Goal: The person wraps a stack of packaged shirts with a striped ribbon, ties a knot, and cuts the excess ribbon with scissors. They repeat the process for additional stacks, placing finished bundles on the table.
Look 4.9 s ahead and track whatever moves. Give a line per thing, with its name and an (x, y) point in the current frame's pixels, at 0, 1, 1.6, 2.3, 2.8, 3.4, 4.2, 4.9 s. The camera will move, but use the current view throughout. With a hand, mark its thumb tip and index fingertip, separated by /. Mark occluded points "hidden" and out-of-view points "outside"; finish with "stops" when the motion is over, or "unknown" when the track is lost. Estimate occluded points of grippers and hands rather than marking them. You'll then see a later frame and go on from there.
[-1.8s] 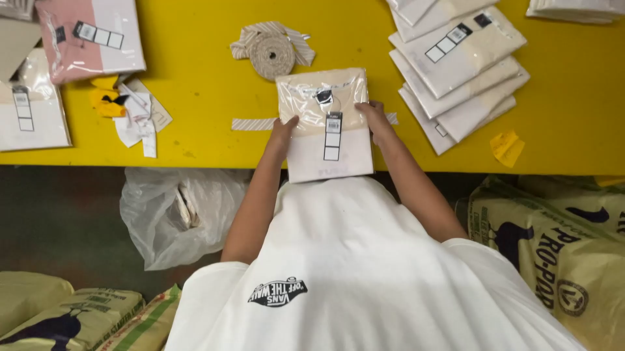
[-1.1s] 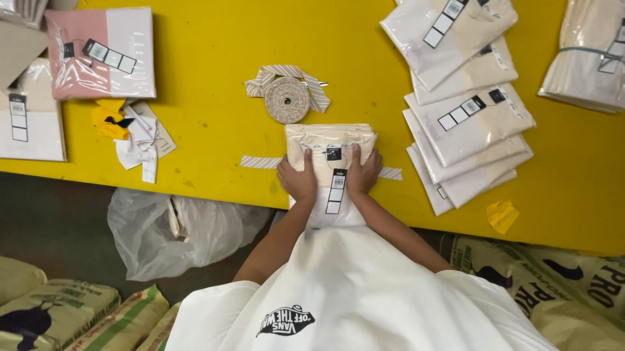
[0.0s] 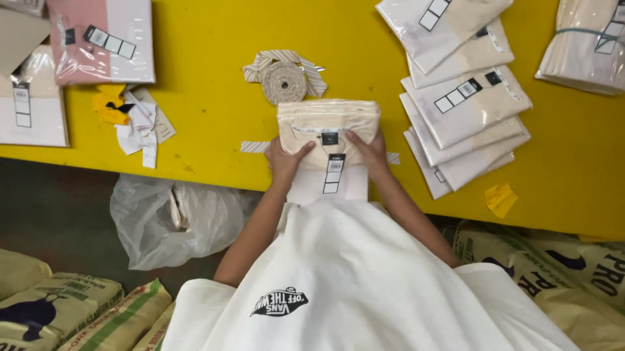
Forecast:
stack of packaged cream and white shirts: (328, 151) (341, 205) (344, 201) (326, 188) stops
short striped ribbon strip: (255, 147) (255, 147) (255, 147) (255, 147) (277, 156) (383, 155) (326, 153) (384, 164)
left hand: (313, 143)/(283, 133) (306, 192)/(299, 193) (318, 178)/(302, 154) (307, 159)/(288, 148) (269, 161)/(267, 161) (263, 166)/(259, 164) (322, 167)/(320, 161) (285, 166)/(283, 164)
right hand: (344, 131)/(362, 119) (364, 178)/(372, 154) (368, 172)/(374, 148) (347, 140)/(355, 140) (394, 153)/(395, 155) (402, 159)/(402, 159) (330, 156)/(330, 158) (390, 165)/(394, 161)

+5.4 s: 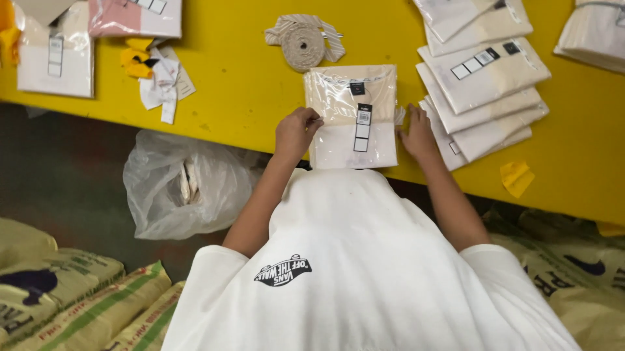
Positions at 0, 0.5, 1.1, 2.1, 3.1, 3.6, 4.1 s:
short striped ribbon strip: (399, 117) (401, 119) (340, 118) (346, 115) (334, 123) (272, 114) (272, 114)
left hand: (321, 125)/(317, 120) (306, 123)/(305, 120) (340, 129)/(340, 125) (350, 123)/(350, 121) (331, 130)/(331, 124) (251, 118)/(248, 108) (289, 36)/(277, 31)
right hand: (397, 130)/(411, 104) (413, 106)/(405, 108) (344, 114)/(341, 119) (343, 128)/(341, 127) (336, 125)/(337, 121) (422, 99)/(425, 85) (333, 43)/(333, 32)

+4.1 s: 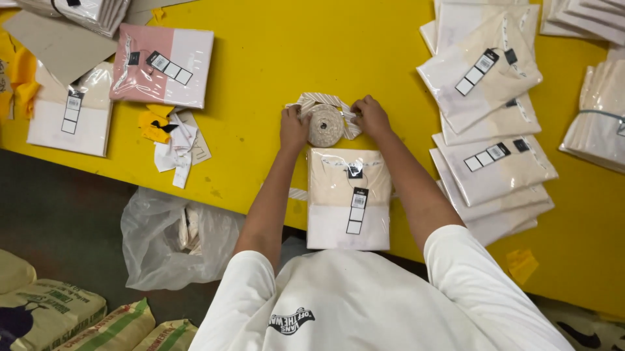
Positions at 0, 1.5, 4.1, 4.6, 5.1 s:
roll of striped ribbon: (324, 125) (333, 133) stops
red-handled scissors: (350, 116) (414, 137) (258, 183) (271, 146) (271, 146)
long striped ribbon strip: hidden (180, 106) hidden hidden (202, 163)
left hand: (311, 114)/(299, 106) (131, 89)/(140, 93) unknown
right hand: (352, 120)/(352, 111) (409, 152)/(423, 138) (249, 181)/(252, 192) (146, 258)/(121, 194) (344, 166)/(340, 163)

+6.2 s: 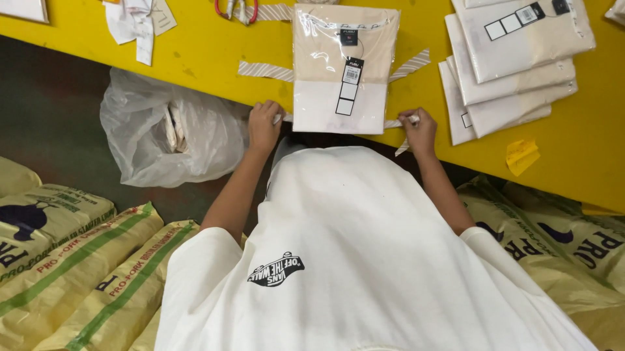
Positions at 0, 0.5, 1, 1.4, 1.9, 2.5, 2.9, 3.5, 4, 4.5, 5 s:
long striped ribbon strip: (393, 124) (392, 130) (390, 117) (394, 95) (404, 87) (425, 60) (368, 69) (375, 76) (356, 79) (358, 83) (358, 76)
left hand: (282, 114)/(279, 116) (287, 121)/(282, 115) (289, 123)/(291, 113) (283, 110)/(287, 104) (257, 72)/(255, 70) (280, 40)/(279, 37) (370, 72)/(374, 66) (380, 71)/(379, 66) (355, 66)/(353, 63) (359, 80)/(360, 71) (349, 88)/(356, 80)
right hand: (400, 117)/(406, 121) (388, 127)/(398, 113) (377, 128)/(376, 113) (389, 102)/(387, 91) (415, 89)/(416, 88) (486, 22)/(475, 28) (361, 81)/(365, 60) (367, 73)/(362, 67) (360, 76)/(353, 82) (361, 80)/(352, 85) (361, 79)/(353, 90)

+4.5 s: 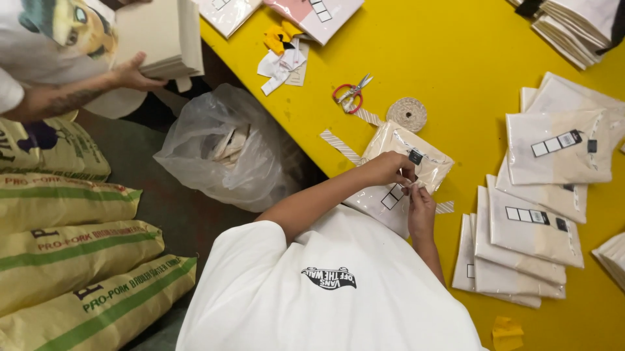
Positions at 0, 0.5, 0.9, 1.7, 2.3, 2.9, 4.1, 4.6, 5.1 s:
long striped ribbon strip: (410, 185) (409, 182) (409, 183) (409, 173) (405, 177) (396, 184) (386, 183) (382, 180) (390, 181)
left hand: (409, 185)/(413, 179) (395, 189)/(403, 186) (400, 185)/(402, 181) (401, 179)/(409, 173) (393, 182)/(402, 178) (380, 180)/(384, 177) (379, 183)/(376, 180) (378, 184)/(377, 181) (385, 180)/(379, 177)
right hand: (416, 182)/(407, 183) (415, 182)/(404, 188) (413, 185)/(404, 191) (418, 174)/(413, 181) (403, 186)/(408, 181) (411, 199)/(408, 191) (393, 196)/(392, 194) (391, 187)/(387, 183) (398, 187)/(398, 182)

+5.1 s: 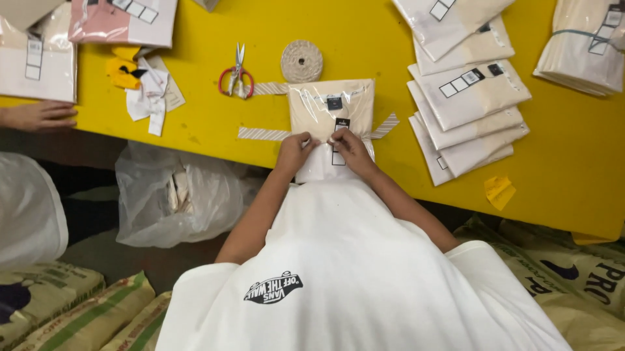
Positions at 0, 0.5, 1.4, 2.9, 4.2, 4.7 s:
long striped ribbon strip: (323, 141) (328, 141) (324, 138) (340, 135) (347, 133) (339, 137)
left hand: (319, 143)/(312, 144) (316, 141)/(312, 141) (316, 128)/(317, 134) (328, 140)/(329, 137) (334, 137)/(338, 131) (322, 135)/(322, 131)
right hand: (334, 143)/(331, 139) (342, 137)/(343, 135) (333, 138)/(328, 135) (330, 138)/(334, 135) (338, 140)/(338, 138) (341, 144)/(335, 143)

